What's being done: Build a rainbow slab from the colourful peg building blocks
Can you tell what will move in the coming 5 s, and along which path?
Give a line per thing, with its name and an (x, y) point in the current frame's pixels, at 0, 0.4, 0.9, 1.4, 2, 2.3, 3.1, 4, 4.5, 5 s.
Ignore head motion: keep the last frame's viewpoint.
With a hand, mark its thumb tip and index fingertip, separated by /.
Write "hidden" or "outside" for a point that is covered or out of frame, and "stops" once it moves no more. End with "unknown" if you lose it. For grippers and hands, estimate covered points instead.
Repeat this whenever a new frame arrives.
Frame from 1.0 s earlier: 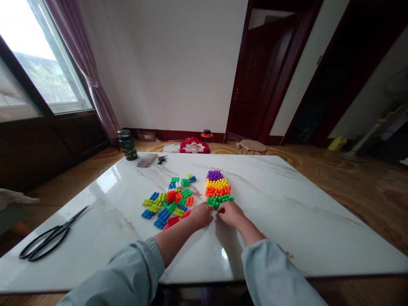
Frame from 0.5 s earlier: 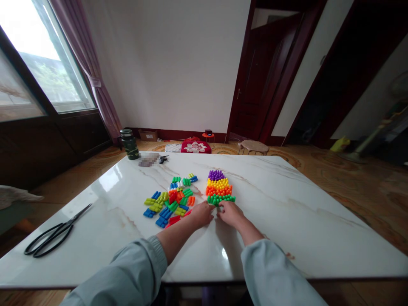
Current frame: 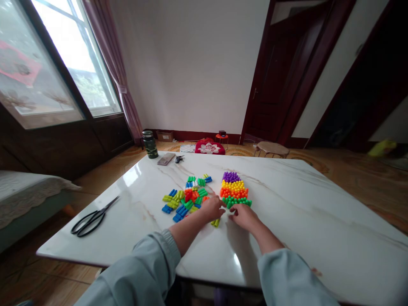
green peg block: (201, 182) (201, 182) (201, 182) (205, 180) (210, 177) (223, 202) (231, 202) (253, 201) (249, 208) (245, 206)
green peg block: hidden hidden hidden hidden hidden hidden (221, 198) (209, 193) (210, 194) (214, 195)
left hand: (222, 210)/(225, 207) (191, 191)/(197, 190) (204, 200)/(209, 194) (202, 184)/(205, 179) (211, 177)/(211, 178) (219, 193)/(221, 203) (229, 194)/(229, 199) (216, 192)/(212, 192) (217, 195)/(214, 193) (219, 196)/(216, 194)
right hand: (230, 216)/(230, 212) (225, 208)/(223, 206) (220, 210)/(217, 208) (218, 213)/(214, 211) (219, 202)/(220, 192) (217, 203)/(217, 194) (229, 204)/(230, 196) (257, 202)/(259, 200) (255, 209)/(254, 207) (253, 208)/(252, 205)

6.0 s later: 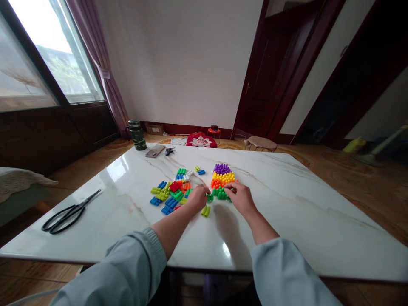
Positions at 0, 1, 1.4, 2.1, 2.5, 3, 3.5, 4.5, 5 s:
green peg block: hidden hidden hidden hidden hidden (199, 180) (214, 185) (218, 199) (218, 198)
left hand: (205, 198)/(212, 195) (209, 203)/(212, 197) (178, 195)/(182, 192) (185, 198)/(189, 184) (187, 197)/(191, 187) (204, 183)/(203, 184) (212, 183)/(216, 187) (207, 199)/(209, 193) (206, 202)/(210, 199)
right hand: (226, 189)/(224, 189) (216, 210)/(212, 199) (213, 210)/(210, 202) (209, 212)/(205, 207) (209, 211)/(204, 207) (212, 188)/(212, 180) (215, 186)/(214, 183) (224, 202)/(222, 200) (222, 201)/(223, 201)

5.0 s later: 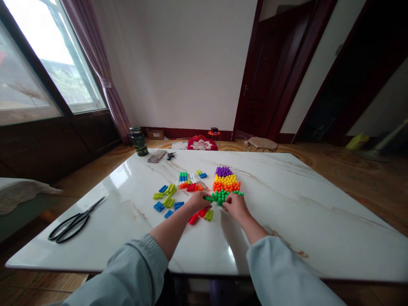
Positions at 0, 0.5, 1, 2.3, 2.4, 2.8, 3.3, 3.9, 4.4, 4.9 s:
green peg block: (210, 199) (211, 197) (219, 193) (218, 198) (218, 198) (218, 198) (218, 198) (218, 198) hidden hidden
green peg block: (184, 174) (184, 174) (184, 174) (184, 174) (184, 174) (184, 174) (184, 174) (187, 172) (191, 170) (210, 189)
left hand: (209, 206)/(213, 202) (215, 203)/(213, 203) (224, 196)/(224, 198) (217, 215)/(223, 212) (217, 217)/(224, 213) (215, 217)/(222, 215) (183, 183)/(188, 179) (187, 178)/(187, 173) (193, 173)/(191, 169) (208, 185)/(210, 187)
right hand: (225, 204)/(226, 204) (223, 202)/(222, 203) (221, 196)/(220, 193) (239, 211)/(236, 211) (239, 211)/(235, 210) (236, 211)/(233, 209) (220, 213)/(217, 211) (215, 214)/(213, 212) (216, 201)/(214, 197) (212, 184)/(214, 183)

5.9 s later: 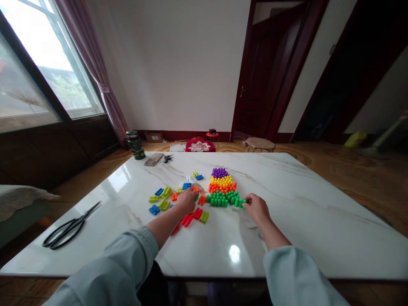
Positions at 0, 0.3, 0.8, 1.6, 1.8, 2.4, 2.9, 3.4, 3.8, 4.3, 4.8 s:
green peg block: (240, 202) (235, 203) (232, 201) hidden hidden hidden (232, 202) stops
green peg block: hidden (195, 197) (197, 195) (212, 192) (215, 194) (217, 197) (246, 199) (240, 201) stops
left hand: (193, 202)/(199, 197) (191, 202)/(195, 194) (195, 199)/(198, 191) (216, 193)/(215, 191) (216, 198)/(213, 202) (213, 198)/(215, 195) (195, 198)/(197, 192) (195, 199)/(197, 195) (182, 193)/(184, 191) (171, 235)/(173, 214) (181, 206)/(186, 197)
right hand: (245, 204)/(244, 202) (239, 207)/(237, 203) (236, 205)/(237, 204) (214, 196)/(213, 192) (220, 197)/(216, 192) (221, 200)/(215, 193) (249, 201)/(247, 199) (245, 205)/(241, 200) (240, 194)/(238, 191) (200, 224)/(203, 211) (197, 205)/(196, 196)

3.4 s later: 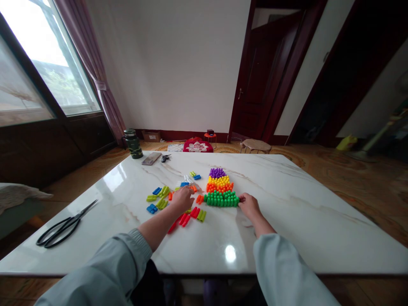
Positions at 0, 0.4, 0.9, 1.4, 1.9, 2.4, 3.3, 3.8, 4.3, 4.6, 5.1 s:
lime peg block: (202, 216) (202, 216) (200, 214) (198, 211) (197, 207) (196, 210) (219, 204) (203, 201) (219, 206) (219, 205) (212, 206)
lime peg block: hidden hidden hidden hidden hidden (177, 187) (205, 195) (198, 191) (198, 192) stops
left hand: (193, 199)/(195, 195) (180, 192)/(181, 190) (168, 234)/(170, 214) (179, 205)/(183, 197) (172, 194)/(171, 184) (176, 191)/(180, 184) (208, 201)/(206, 198) (201, 195)/(198, 196) (205, 195)/(199, 198) stops
right hand: (241, 205)/(237, 200) (236, 194)/(235, 191) (197, 223)/(200, 211) (194, 204)/(194, 196) (200, 211)/(196, 207) (199, 215)/(196, 208) (220, 207)/(218, 204) (203, 203)/(201, 201) (221, 204)/(220, 201) (222, 207)/(219, 204) (216, 204)/(211, 202)

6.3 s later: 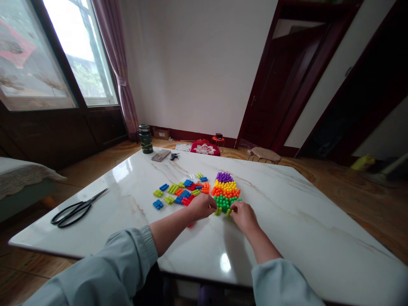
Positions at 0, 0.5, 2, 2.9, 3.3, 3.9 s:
lime peg block: (173, 189) (173, 189) (183, 183) (220, 196) (238, 211) (232, 212)
left hand: (213, 210)/(217, 212) (209, 215)/(213, 214) (186, 181)/(187, 181) (223, 203)/(220, 202) (192, 194)/(197, 191) (166, 193)/(172, 188)
right hand: (233, 213)/(230, 211) (229, 212)/(226, 209) (213, 204)/(211, 203) (223, 199)/(219, 195) (244, 212)/(240, 210) (240, 212)/(237, 210)

